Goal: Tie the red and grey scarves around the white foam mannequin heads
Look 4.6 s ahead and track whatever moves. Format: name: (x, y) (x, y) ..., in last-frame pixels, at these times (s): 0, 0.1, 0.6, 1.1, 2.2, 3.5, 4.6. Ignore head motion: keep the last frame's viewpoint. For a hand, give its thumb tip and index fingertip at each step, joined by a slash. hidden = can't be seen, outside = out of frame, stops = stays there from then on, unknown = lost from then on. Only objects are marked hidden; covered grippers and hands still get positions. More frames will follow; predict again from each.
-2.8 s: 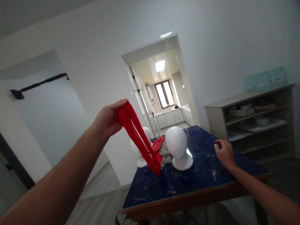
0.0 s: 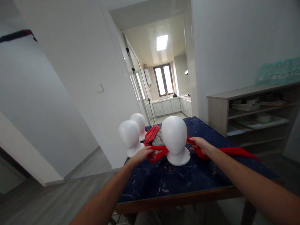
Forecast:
red scarf: (202, 152) (201, 155) (186, 157) (185, 159) (182, 163) (196, 165) (194, 148)
left hand: (158, 149)/(156, 155) (164, 158)/(165, 163) (181, 166)/(185, 158) (185, 164)/(183, 155) (177, 160)/(173, 156) (175, 158)/(173, 153) (181, 166)/(174, 148)
right hand: (187, 137)/(186, 138) (187, 141)/(187, 141) (185, 155)/(186, 149) (190, 165)/(188, 164) (190, 166)/(181, 162) (202, 162)/(202, 168) (228, 137)/(223, 136)

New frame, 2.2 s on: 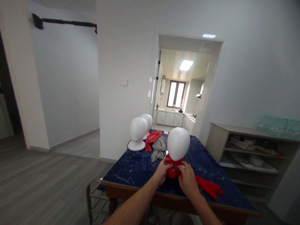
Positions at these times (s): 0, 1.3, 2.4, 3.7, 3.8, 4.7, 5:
red scarf: (177, 169) (190, 173) (190, 161) (194, 151) (194, 150) (194, 143) (194, 143)
white foam mannequin head: (178, 147) (178, 147) (178, 147) (199, 141) (198, 140) (195, 134) (195, 134)
left hand: (174, 165)/(171, 161) (172, 163)/(171, 158) (174, 172)/(172, 155) (175, 172)/(174, 163) (176, 173)/(175, 164) (176, 170)/(175, 164) (173, 165)/(173, 161)
right hand: (182, 174)/(176, 168) (196, 171)/(194, 176) (221, 162)/(217, 160) (194, 149)/(200, 146) unknown

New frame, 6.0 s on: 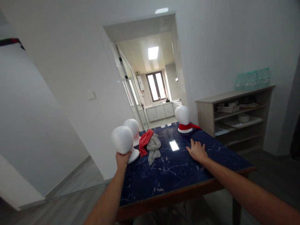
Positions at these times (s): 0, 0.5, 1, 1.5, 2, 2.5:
grey scarf: (153, 147) (153, 147) (153, 147) (153, 147) (154, 146) (150, 159)
white foam mannequin head: (124, 143) (158, 139) (167, 144) stops
left hand: (131, 151)/(124, 150) (166, 150)/(158, 143) (174, 156)/(165, 147) (149, 156)/(147, 150) (157, 152)/(156, 150) (145, 145)/(146, 144)

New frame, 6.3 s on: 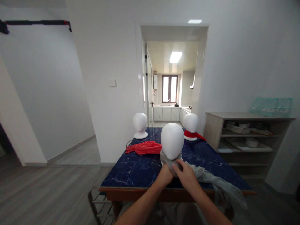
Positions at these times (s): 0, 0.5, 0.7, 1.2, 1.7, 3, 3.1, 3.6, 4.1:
grey scarf: (190, 168) (175, 167) (177, 175) (175, 174) (172, 171) (185, 174) (187, 171) (190, 165) (189, 163)
left hand: (182, 169)/(183, 165) (176, 167)/(175, 162) (173, 165)/(173, 159) (172, 164)/(172, 158) (174, 163)/(172, 156) (172, 159)/(173, 160) stops
right hand: (174, 165)/(174, 162) (182, 166)/(179, 162) (184, 165)/(181, 161) (183, 169)/(177, 164) (172, 175)/(175, 168) (194, 174)/(193, 178) (197, 176)/(197, 180) (208, 174)/(208, 172) (211, 168)/(210, 165)

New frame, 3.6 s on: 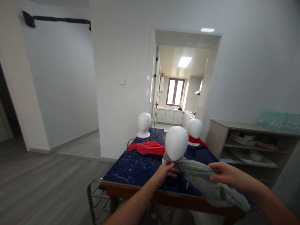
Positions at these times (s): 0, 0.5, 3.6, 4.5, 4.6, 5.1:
grey scarf: (193, 171) (192, 169) (198, 153) (202, 154) stops
white foam mannequin head: (176, 146) hidden (204, 142) stops
right hand: (211, 182)/(210, 180) (214, 177)/(213, 173) (201, 154)/(211, 151) (190, 165)/(191, 168) stops

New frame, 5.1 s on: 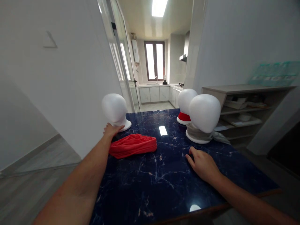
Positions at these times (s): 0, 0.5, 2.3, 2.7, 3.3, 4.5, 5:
coral-red scarf: (131, 146) (131, 146) (131, 146) (117, 145) (98, 160) (88, 193) outside
right hand: (188, 155)/(191, 156) (187, 155)/(190, 155) (188, 154)/(189, 152) (189, 155)/(189, 152) (189, 155)/(189, 154) (195, 150)/(194, 151) unknown

